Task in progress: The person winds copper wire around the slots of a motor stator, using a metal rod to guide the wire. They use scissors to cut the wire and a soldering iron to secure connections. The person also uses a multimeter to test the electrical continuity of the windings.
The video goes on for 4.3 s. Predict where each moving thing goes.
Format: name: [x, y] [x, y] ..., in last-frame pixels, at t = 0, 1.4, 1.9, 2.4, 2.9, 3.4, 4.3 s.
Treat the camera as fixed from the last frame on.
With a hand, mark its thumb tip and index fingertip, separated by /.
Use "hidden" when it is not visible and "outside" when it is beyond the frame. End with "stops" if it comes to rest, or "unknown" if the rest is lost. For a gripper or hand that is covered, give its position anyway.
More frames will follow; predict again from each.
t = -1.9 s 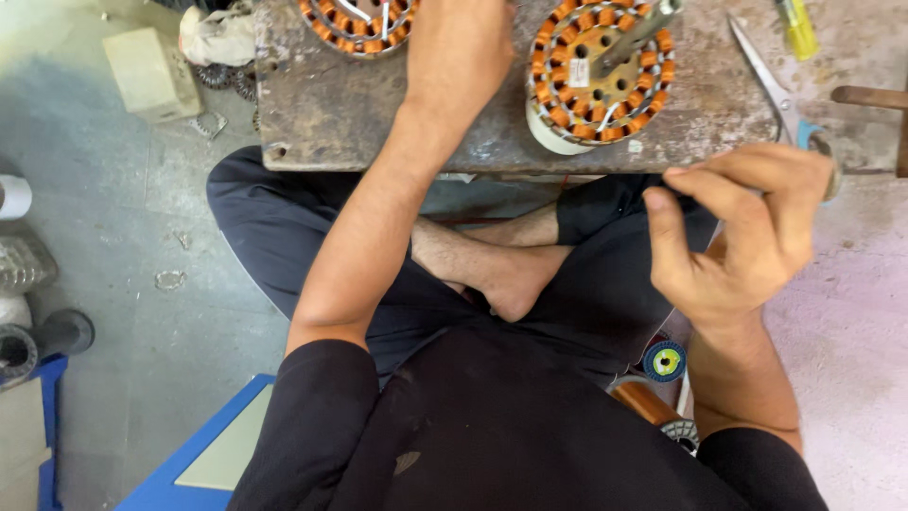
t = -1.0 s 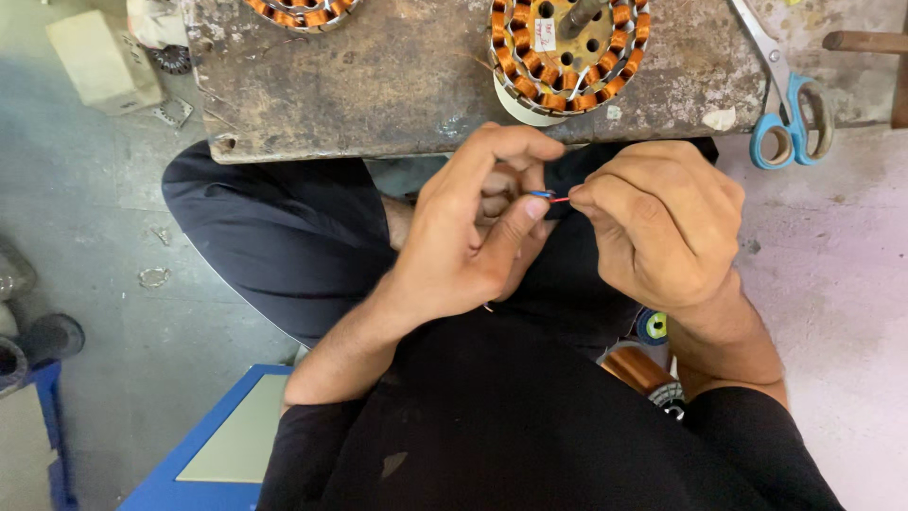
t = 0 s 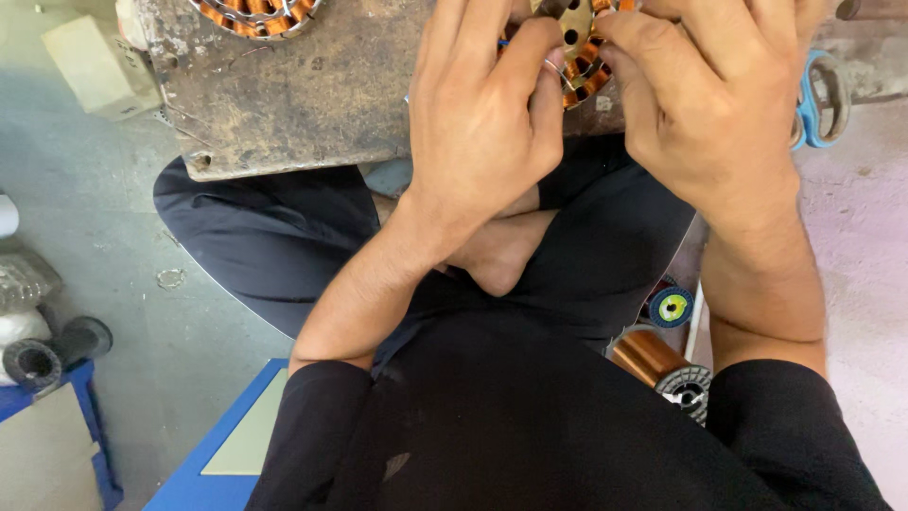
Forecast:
copper-wound stator with brass-colored hub: [553, 28] [515, 31] [469, 40] [448, 26] [458, 32] [457, 25] [434, 3]
red, blue and black lead wire bundle: [505, 44] [491, 51] [483, 57] [477, 53] [485, 59] [486, 60] [466, 45]
left hand: [550, 63]/[553, 46] [557, 72]/[548, 57] [542, 84]/[535, 65] [529, 76]/[519, 51] [528, 86]/[528, 50] [538, 79]/[529, 52] [527, 75]/[512, 45]
right hand: [651, 70]/[637, 49] [614, 63]/[600, 41] [609, 52]/[591, 31] [601, 99]/[560, 78] [606, 89]/[567, 77] [609, 97]/[590, 77] [573, 70]/[571, 60]

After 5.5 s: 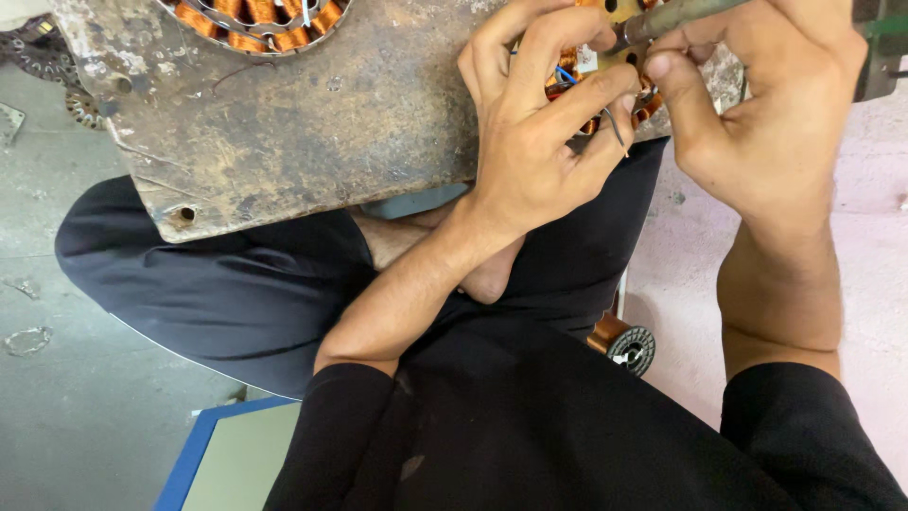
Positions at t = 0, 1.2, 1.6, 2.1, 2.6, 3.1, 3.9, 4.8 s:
copper-wound stator with brass-colored hub: [607, 50] [614, 51] [613, 45] [609, 40] [620, 33] [626, 42] [654, 56] [655, 83]
red, blue and black lead wire bundle: [565, 77] [569, 84] [569, 80] [570, 78] [575, 75] [581, 87] [592, 78] [591, 79]
blue-handled scissors: [740, 129] [740, 129] [740, 129] [740, 129] [740, 129] [775, 107] [803, 90] [681, 240]
left hand: [630, 106]/[632, 79] [645, 114]/[636, 92] [642, 105]/[637, 86] [638, 108]/[635, 82] [648, 106]/[642, 84] [654, 110]/[652, 94] [665, 105]/[672, 93] [666, 104]/[676, 94]
right hand: [673, 87]/[680, 78] [670, 120]/[681, 116] [672, 110]/[683, 98] [675, 109]/[680, 107] [680, 101]/[695, 93] [683, 70]/[701, 59] [759, 150]/[787, 129] [750, 298]/[656, 309]

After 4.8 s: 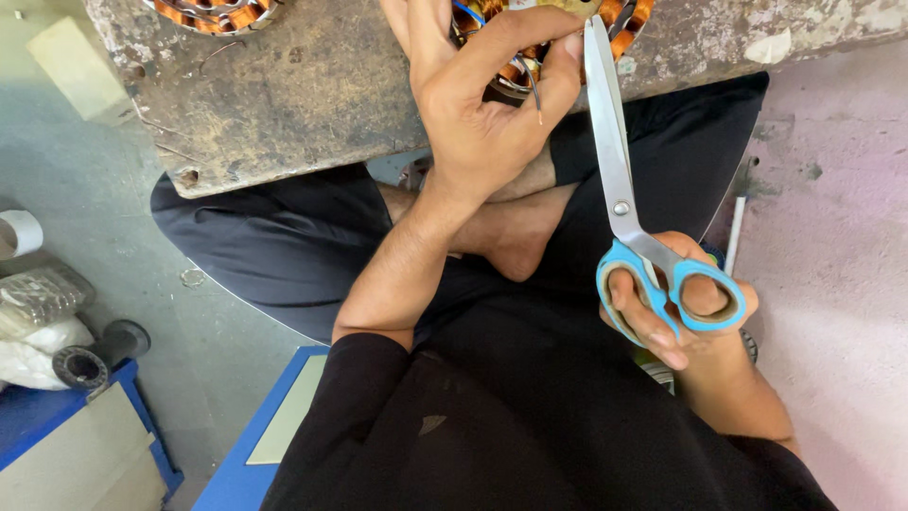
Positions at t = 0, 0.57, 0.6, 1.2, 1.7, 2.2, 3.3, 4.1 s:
copper-wound stator with brass-colored hub: [556, 14] outside outside outside outside outside outside outside
red, blue and black lead wire bundle: [471, 17] [498, 38] [495, 31] [513, 45] outside outside outside outside
blue-handled scissors: [623, 210] [743, 139] [756, 113] [895, 8] stops
left hand: [581, 41]/[571, 25] [560, 64]/outside [552, 70]/outside [514, 62]/outside outside outside outside [536, 100]/[554, 61]
right hand: [732, 291]/[620, 294] [700, 232]/[708, 197] [701, 210]/[729, 174] [577, 96]/outside [536, 88]/outside outside outside [576, 56]/[603, 61]

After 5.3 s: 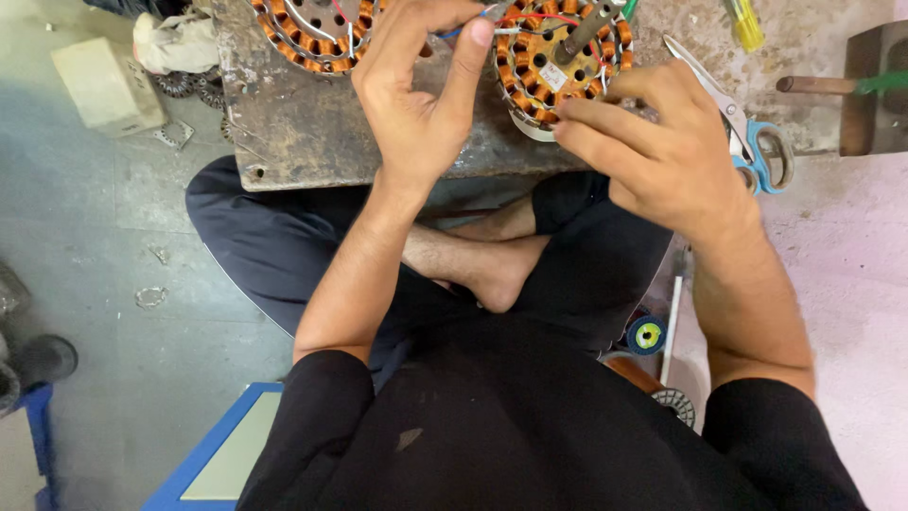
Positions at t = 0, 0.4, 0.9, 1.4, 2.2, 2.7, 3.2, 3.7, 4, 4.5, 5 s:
copper-wound stator with brass-colored hub: [565, 60] [574, 48] [577, 42] [579, 55] [552, 57] [536, 53] [524, 52] [516, 57] stops
red, blue and black lead wire bundle: [504, 23] [524, 12] [568, 7] [561, 14] [528, 55] [518, 51] [516, 57] [512, 62] stops
left hand: [486, 20]/[479, 15] [576, 77]/[570, 67] [594, 91]/[603, 68] [592, 99]/[593, 86] [577, 98]/[574, 77] [559, 85]/[557, 57] [550, 91]/[547, 68] [547, 96]/[545, 72] [546, 95]/[541, 68] stops
right hand: [599, 138]/[573, 128] [627, 81]/[614, 66] [636, 75]/[626, 66] [622, 83]/[627, 83] [626, 91]/[624, 76] [613, 121]/[582, 92] [591, 104]/[572, 89] [587, 89]/[577, 79] [588, 99]/[582, 89] [587, 81]/[591, 79] [583, 81]/[586, 74]

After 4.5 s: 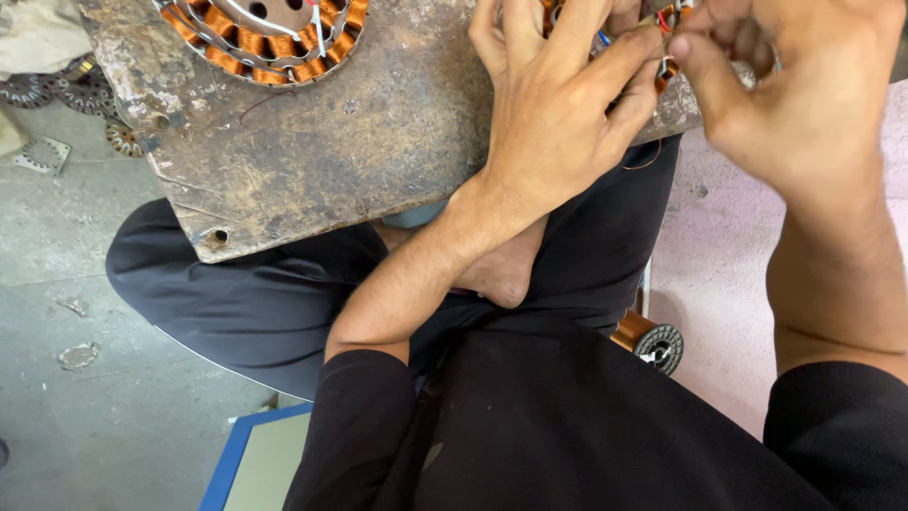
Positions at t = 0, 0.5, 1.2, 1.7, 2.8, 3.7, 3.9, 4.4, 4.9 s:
copper-wound stator with brass-colored hub: [619, 26] [615, 25] [612, 24] [616, 26] [626, 30] [627, 24] [630, 18] [632, 9] [633, 8]
left hand: [649, 72]/[650, 40] [647, 68]/[653, 34] [651, 71]/[647, 42] [651, 74]/[647, 40] [658, 75]/[656, 51] [667, 69]/[662, 48] [671, 70]/[660, 53] [671, 65]/[662, 48] [669, 59]/[673, 35]
right hand: [693, 46]/[701, 43] [692, 47]/[702, 39] [682, 91]/[696, 90] [691, 83]/[704, 78] [715, 62]/[721, 56] [714, 79]/[684, 56] [715, 88]/[701, 70] [699, 38]/[722, 40] [710, 46]/[716, 36]

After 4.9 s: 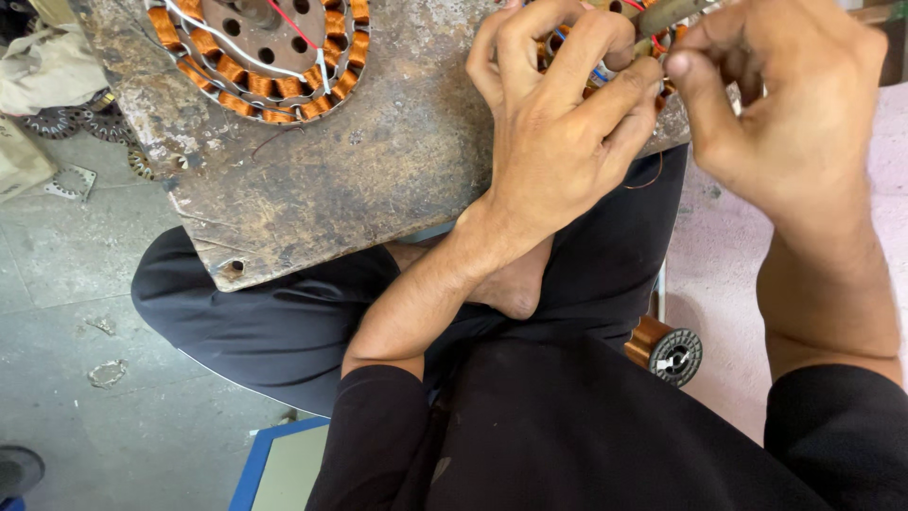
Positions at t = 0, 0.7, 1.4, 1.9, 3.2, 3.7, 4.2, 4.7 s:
copper-wound stator with brass-colored hub: [619, 43] [621, 47] [622, 43] [617, 58] [600, 85] [601, 80] [617, 27] [617, 27]
red, blue and black lead wire bundle: [600, 74] [601, 78] [605, 74] [596, 67] [565, 78] [565, 72] [592, 9] [592, 9]
blue-handled scissors: [736, 131] [736, 131] [736, 131] [736, 131] [704, 245] [725, 234] [791, 40] [791, 40]
left hand: [656, 90]/[658, 68] [663, 94]/[663, 64] [669, 96]/[667, 63] [668, 106]/[671, 85] [694, 112]/[714, 106] [706, 111]/[726, 94] [606, 111]/[605, 90] [559, 97]/[550, 77]
right hand: [698, 72]/[703, 64] [699, 89]/[710, 94] [690, 98]/[706, 110] [785, 103]/[806, 89] [796, 291]/[692, 315] [811, 292]/[715, 295] [814, 64]/[838, 43] outside

